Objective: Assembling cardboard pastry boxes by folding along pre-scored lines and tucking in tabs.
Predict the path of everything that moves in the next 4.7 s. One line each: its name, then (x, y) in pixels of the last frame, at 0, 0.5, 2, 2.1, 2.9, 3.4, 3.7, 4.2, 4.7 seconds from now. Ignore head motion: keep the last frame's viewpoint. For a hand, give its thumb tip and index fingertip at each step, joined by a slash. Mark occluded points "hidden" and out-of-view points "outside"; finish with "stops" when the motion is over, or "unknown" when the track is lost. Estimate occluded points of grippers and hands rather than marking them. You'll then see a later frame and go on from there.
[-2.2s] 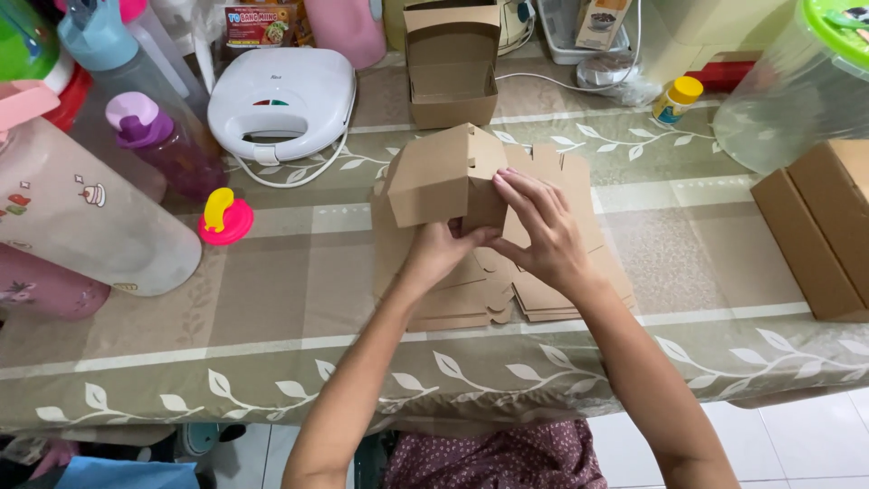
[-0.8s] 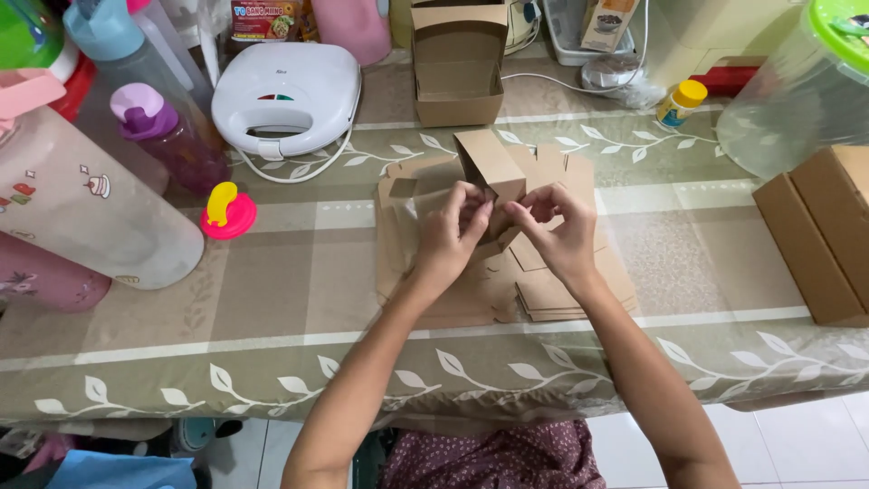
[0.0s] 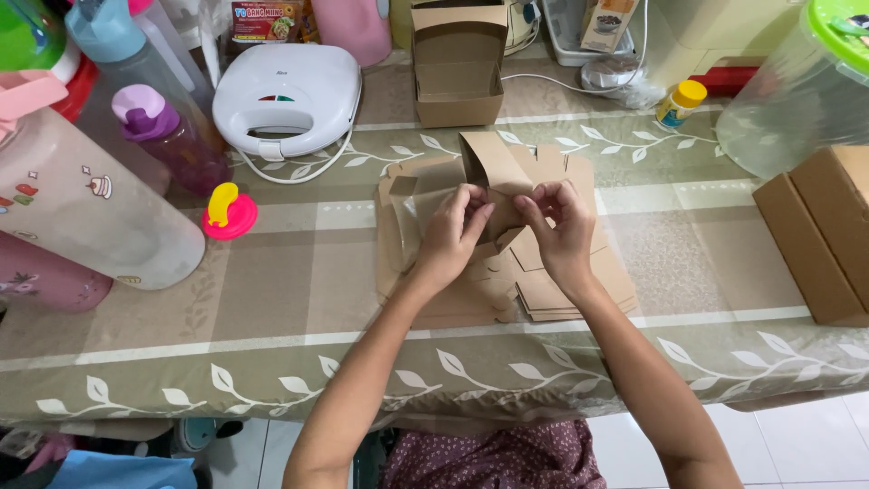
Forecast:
brown cardboard pastry box: (468, 194) (463, 192) (460, 196) (456, 194) (443, 187) (451, 179) (456, 176) (455, 176) (458, 196)
left hand: (491, 205)/(485, 201) (489, 213)/(483, 212) (498, 213)/(488, 207) (494, 210)/(487, 203) (481, 201)/(470, 190) (492, 193)/(481, 203) (481, 199)/(471, 208) (483, 197)/(474, 197) (496, 235)/(489, 232)
right hand: (519, 196)/(533, 200) (513, 203)/(526, 206) (506, 208)/(514, 209) (505, 207)/(518, 207) (497, 216)/(510, 197) (492, 222)/(505, 215) (505, 210)/(519, 212) (509, 208)/(516, 204) (496, 216)/(499, 202)

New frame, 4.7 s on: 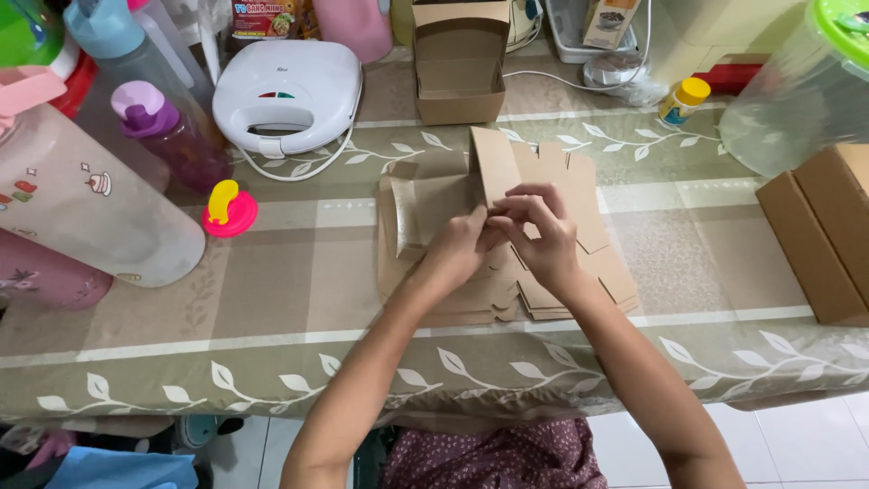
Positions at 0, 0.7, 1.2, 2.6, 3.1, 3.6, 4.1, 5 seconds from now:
brown cardboard pastry box: (459, 193) (495, 174) (502, 175) (497, 166) (495, 168) (483, 177) (481, 189) (491, 185)
left hand: (496, 232)/(489, 229) (481, 195)/(468, 172) (472, 188)/(469, 195) (481, 208)/(491, 200) (482, 214)/(492, 206) (483, 251)/(474, 233) (468, 267)/(460, 249) (473, 258)/(468, 262)
right hand: (497, 213)/(500, 199) (528, 215)/(533, 156) (521, 224)/(566, 135) (504, 216)/(501, 218) (500, 222)/(495, 224) (496, 226)/(484, 210) (470, 246)/(467, 253) (479, 235)/(466, 246)

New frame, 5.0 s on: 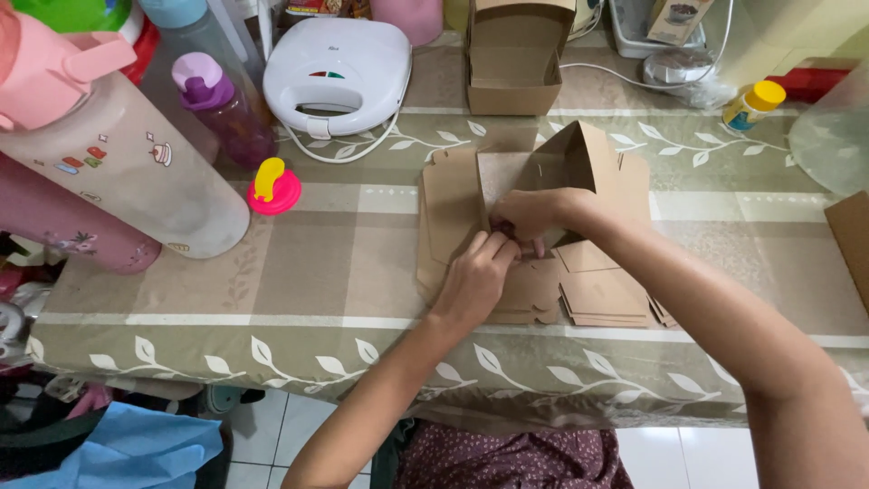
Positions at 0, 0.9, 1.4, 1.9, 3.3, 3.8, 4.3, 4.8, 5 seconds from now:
left hand: (517, 257)/(511, 260) (543, 254)/(551, 231) (571, 245)/(556, 258) (567, 240)/(560, 248) (569, 247)/(566, 245) (564, 241)/(558, 245) (547, 256)/(556, 244) (560, 274)/(559, 250) (562, 263)/(557, 250)
right hand: (525, 234)/(508, 244) (580, 228)/(572, 216) (575, 227)/(578, 224) (576, 231)/(570, 228) (569, 234)/(566, 230) (563, 232)/(563, 232) (560, 251)/(554, 250) (563, 250)/(562, 257) (563, 243)/(569, 247)

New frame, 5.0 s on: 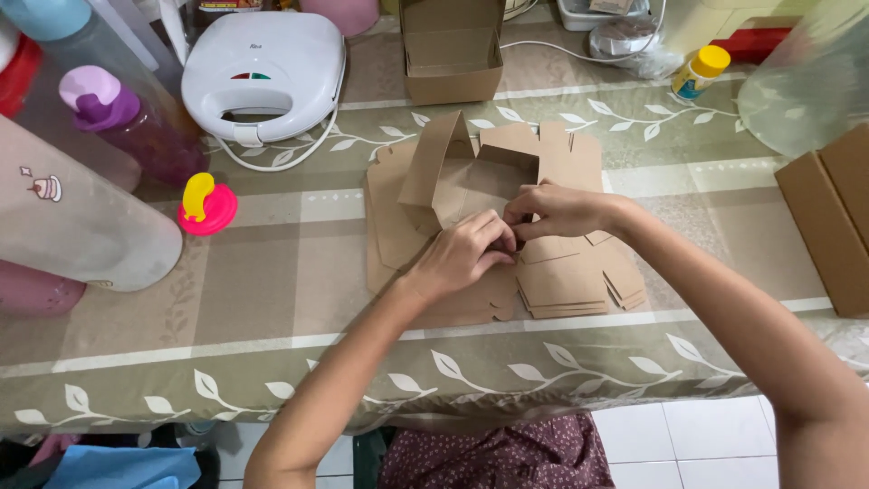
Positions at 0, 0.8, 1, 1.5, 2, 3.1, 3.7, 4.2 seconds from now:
brown cardboard pastry box: (471, 181) (437, 170) (490, 175) (523, 207) (527, 207) (456, 155) (427, 156) (417, 151)
nested stack of folded cardboard boxes: (452, 43) (452, 43) (452, 43) (452, 43) (452, 43) (452, 43) (429, 5) outside
left hand: (513, 260)/(506, 247) (500, 180)/(483, 166) (560, 200)/(541, 171) (488, 190)/(470, 150) (478, 190)/(468, 180) (416, 136)/(399, 163) (376, 135)/(367, 134) (359, 124)/(360, 128)
right hand: (512, 238)/(520, 242) (499, 240)/(537, 155) (512, 211)/(524, 202) (561, 185)/(563, 178) (568, 177)/(560, 170) (507, 100)/(519, 78) (461, 78)/(453, 80) (471, 61)/(468, 64)

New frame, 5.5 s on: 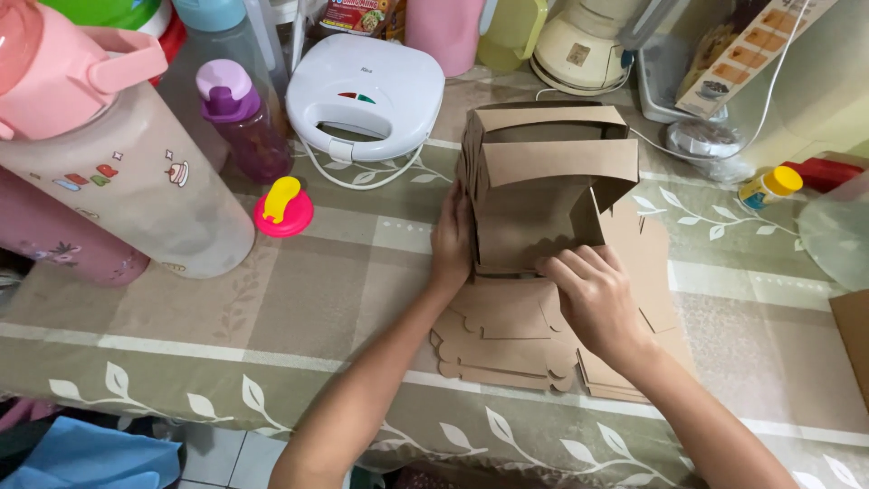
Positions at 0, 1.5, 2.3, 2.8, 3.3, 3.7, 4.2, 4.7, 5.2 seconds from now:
brown cardboard pastry box: (532, 204) (523, 206) (533, 205) (537, 205) (546, 203) (563, 200) (590, 220) (565, 192) (566, 190)
nested stack of folded cardboard boxes: (543, 193) (534, 196) (543, 192) (547, 195) (558, 194) (484, 174) (507, 181) (486, 170) (483, 165)
left hand: (461, 202)/(454, 181) (458, 210)/(453, 182) (459, 196)/(460, 172) (471, 203)/(467, 176) (483, 215)/(470, 168) (461, 222)/(463, 218) (464, 230)/(468, 220) (461, 224)/(465, 219) (428, 222)/(441, 212)
right hand: (558, 262)/(552, 280) (594, 240)/(596, 234) (598, 230)/(595, 216) (604, 228)/(609, 222) (598, 235)/(593, 208) (625, 207)/(608, 181) (614, 205)/(623, 153) (576, 217)/(618, 149) (589, 210)/(587, 160)

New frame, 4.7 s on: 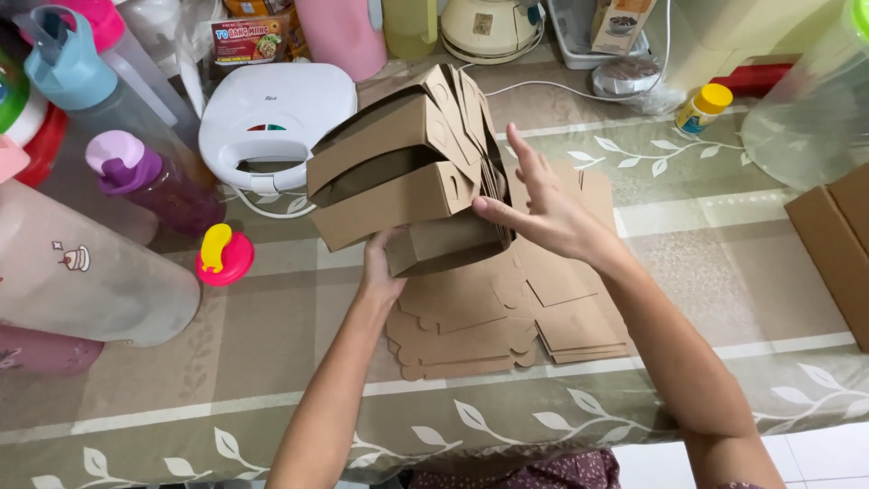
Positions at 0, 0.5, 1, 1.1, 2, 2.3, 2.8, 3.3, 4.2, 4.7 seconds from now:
brown cardboard pastry box: (497, 170) (488, 172) (486, 172) (486, 171) (481, 178) (489, 180) (525, 193) (505, 209) (516, 209) (508, 212)
nested stack of folded cardboard boxes: (411, 170) (396, 169) (394, 171) (395, 172) (391, 173) (402, 165) (454, 169) (432, 163) (439, 183) (437, 180)
left hand: (404, 228)/(408, 221) (376, 233)/(387, 220) (375, 239)/(387, 225) (374, 248)/(386, 234) (379, 227)/(392, 212) (381, 224)/(394, 210) (446, 239)/(425, 230) (456, 224)/(439, 217) (479, 233)/(473, 269) (472, 239)/(469, 261)
right hand: (474, 207)/(508, 124) (488, 196)/(482, 143) (505, 189)/(487, 161) (507, 190)/(487, 159) (465, 217)/(475, 168) (467, 227)/(482, 161) (501, 195)/(517, 211) (502, 236)/(507, 225) (503, 228)/(508, 203) (529, 223)/(506, 229)

